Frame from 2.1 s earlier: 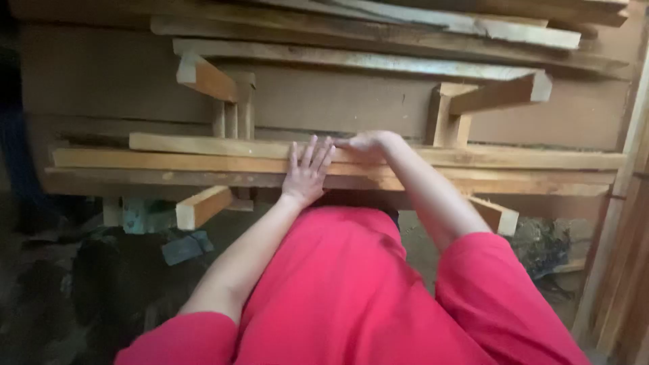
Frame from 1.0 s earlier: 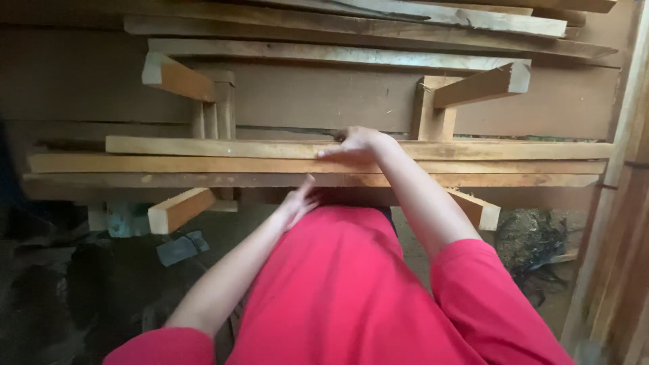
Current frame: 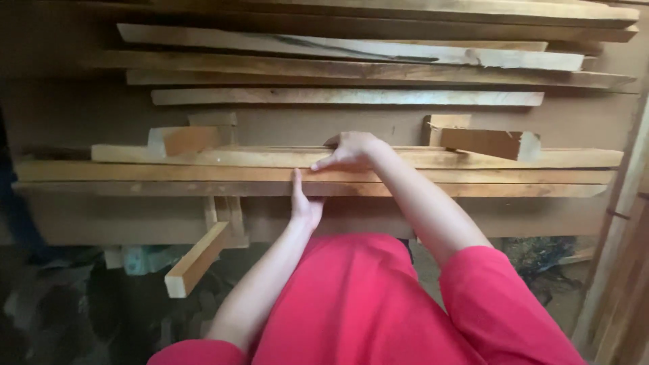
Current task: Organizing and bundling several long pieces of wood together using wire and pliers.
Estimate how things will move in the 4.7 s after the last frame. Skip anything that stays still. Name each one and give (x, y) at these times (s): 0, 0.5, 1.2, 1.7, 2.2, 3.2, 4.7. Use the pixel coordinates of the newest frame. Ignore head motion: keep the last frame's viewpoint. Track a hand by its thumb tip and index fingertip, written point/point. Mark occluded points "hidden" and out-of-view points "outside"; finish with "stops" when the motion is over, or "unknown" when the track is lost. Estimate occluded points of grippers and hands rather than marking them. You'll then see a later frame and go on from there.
bundle of long wooden strips: (322, 173) (322, 183) (325, 184) (326, 187) (331, 183) (338, 193) (326, 176)
left hand: (293, 167)/(306, 167) (287, 175)/(298, 174) (275, 172)/(293, 170) (277, 164)/(294, 165) (279, 160)/(299, 159) (332, 203)/(320, 146) (303, 177)/(325, 149)
right hand: (313, 172)/(327, 152) (308, 181)/(324, 158) (306, 171)/(316, 152) (343, 199)/(329, 149) (318, 151)/(335, 149) (358, 202)/(371, 150) (356, 153)/(364, 157)

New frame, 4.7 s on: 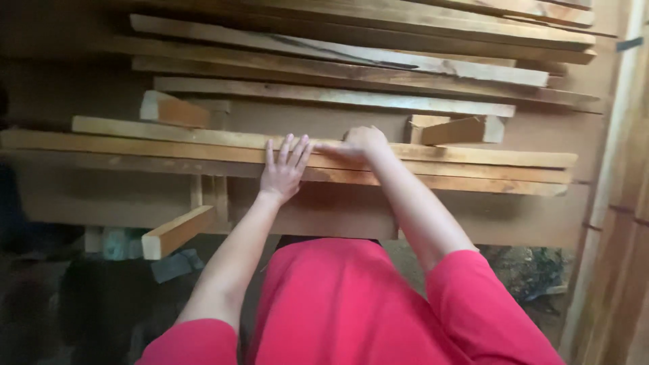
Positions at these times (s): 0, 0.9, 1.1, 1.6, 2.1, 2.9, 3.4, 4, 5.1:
bundle of long wooden strips: (300, 158) (286, 159) (277, 163) (259, 152) (270, 151) (223, 133) stops
left hand: (291, 176)/(310, 147) (305, 181)/(305, 140) (286, 183)/(278, 136) (286, 183)/(279, 137) (286, 181)/(283, 135) (318, 140)/(317, 132) (204, 134)/(202, 124) (147, 144)/(146, 144) (165, 153)/(170, 155)
right hand: (340, 149)/(349, 154) (310, 182)/(325, 131) (312, 184)/(323, 131) (312, 177)/(322, 127) (315, 180)/(328, 131) (299, 140)/(296, 132) (196, 131)/(200, 110) (152, 153)/(160, 141) (169, 156)/(177, 151)

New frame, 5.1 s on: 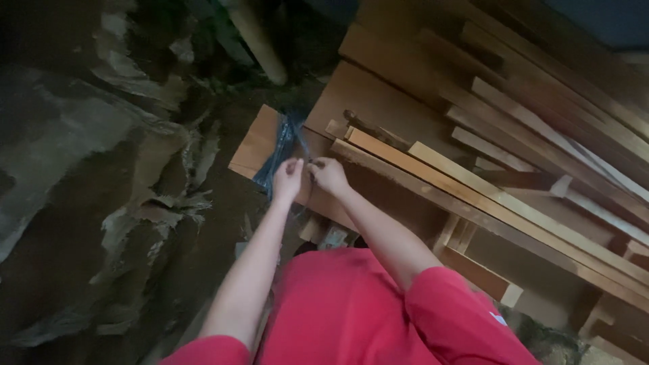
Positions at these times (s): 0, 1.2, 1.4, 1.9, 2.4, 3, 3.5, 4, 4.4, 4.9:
thin dark tying strand: (305, 152) (342, 109) (386, 130) (398, 119) (375, 121) (363, 116) (386, 181) (387, 190) (364, 205) (365, 198)
left hand: (303, 163)/(298, 164) (288, 150)/(291, 149) (290, 138)/(278, 138) (395, 134)/(387, 126) (377, 117)/(379, 124) (373, 133)/(371, 122) (318, 166)/(322, 176) (351, 190)/(342, 190) (338, 208)/(345, 213) (343, 209)/(346, 227)
right hand: (308, 168)/(311, 165) (357, 129)/(355, 128) (390, 109)/(384, 111) (409, 82)/(403, 87) (382, 112)/(375, 104) (368, 110)/(367, 104) (367, 112)/(368, 103) (363, 121)/(371, 134) (381, 185)/(373, 166) (378, 197)/(380, 190)

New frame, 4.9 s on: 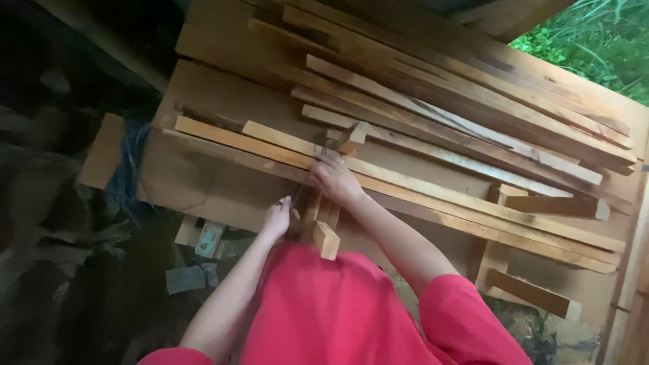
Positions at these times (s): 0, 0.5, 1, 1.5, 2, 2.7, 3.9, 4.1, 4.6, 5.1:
thin dark tying strand: (303, 184) (273, 147) (302, 129) (311, 111) (302, 109) (304, 139) (291, 157) (294, 154) (300, 140) (306, 135)
left hand: (287, 199)/(294, 217) (284, 206)/(291, 215) (300, 184)/(300, 197) (297, 164)/(297, 178) (295, 159)/(290, 178) (306, 125)/(298, 145) (302, 159)/(299, 157) (300, 158)/(291, 156) (300, 141)/(296, 140) (307, 140)/(305, 139)
right hand: (310, 179)/(312, 172) (315, 132)/(308, 129) (312, 129)/(302, 124) (307, 117)/(300, 123) (302, 114)/(298, 110) (303, 153)/(305, 156) (301, 145)/(302, 144) (303, 148)/(303, 151) (311, 142)/(306, 141) (309, 146)/(304, 139)

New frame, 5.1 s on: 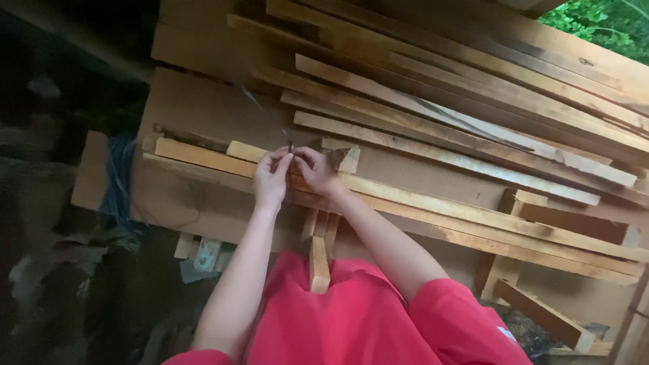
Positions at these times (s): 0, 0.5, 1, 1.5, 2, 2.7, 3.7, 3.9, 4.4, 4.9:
thin dark tying strand: (290, 150) (278, 150) (287, 157) (286, 166) (284, 161) (289, 167) (277, 188) stops
left hand: (290, 156)/(289, 155) (279, 154)/(276, 154) (284, 155)/(278, 153) (284, 161)/(284, 164) (287, 161)/(285, 159) (288, 160)/(285, 157) (284, 192)/(280, 194) (284, 192)/(281, 191) stops
right hand: (295, 160)/(289, 152) (291, 161)/(283, 143) (290, 164)/(288, 167) (293, 155)/(293, 163) (292, 163)/(290, 152) (297, 168)/(291, 163) (281, 153)/(283, 155) (281, 145)/(282, 145) (273, 138)/(265, 143) (279, 158)/(288, 161)

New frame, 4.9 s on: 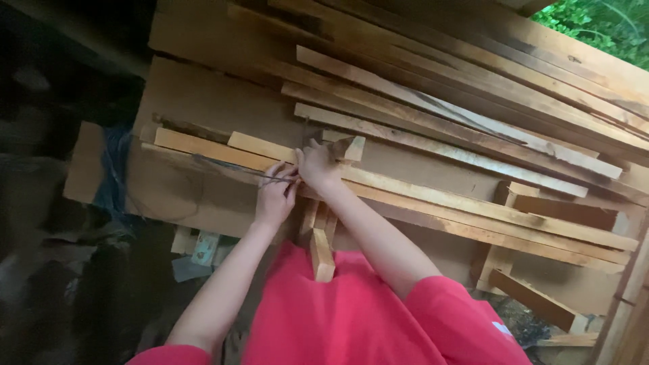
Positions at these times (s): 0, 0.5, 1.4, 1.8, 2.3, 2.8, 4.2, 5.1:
thin dark tying strand: (296, 178) (300, 160) (300, 165) (308, 160) (311, 155) (312, 150) (308, 154) (303, 151)
left hand: (301, 183)/(299, 180) (292, 150)/(297, 162) (297, 164)/(303, 176) (292, 126)/(297, 140) (306, 138)/(307, 130) (314, 148)/(308, 141) (308, 144)/(307, 142) (303, 125)/(297, 128)
right hand: (298, 152)/(306, 156) (303, 145)/(306, 144) (304, 134)/(306, 142) (306, 136)/(311, 138) (311, 134)/(310, 135) (315, 131)/(311, 136) (313, 147)/(313, 145) (313, 162)/(317, 162)

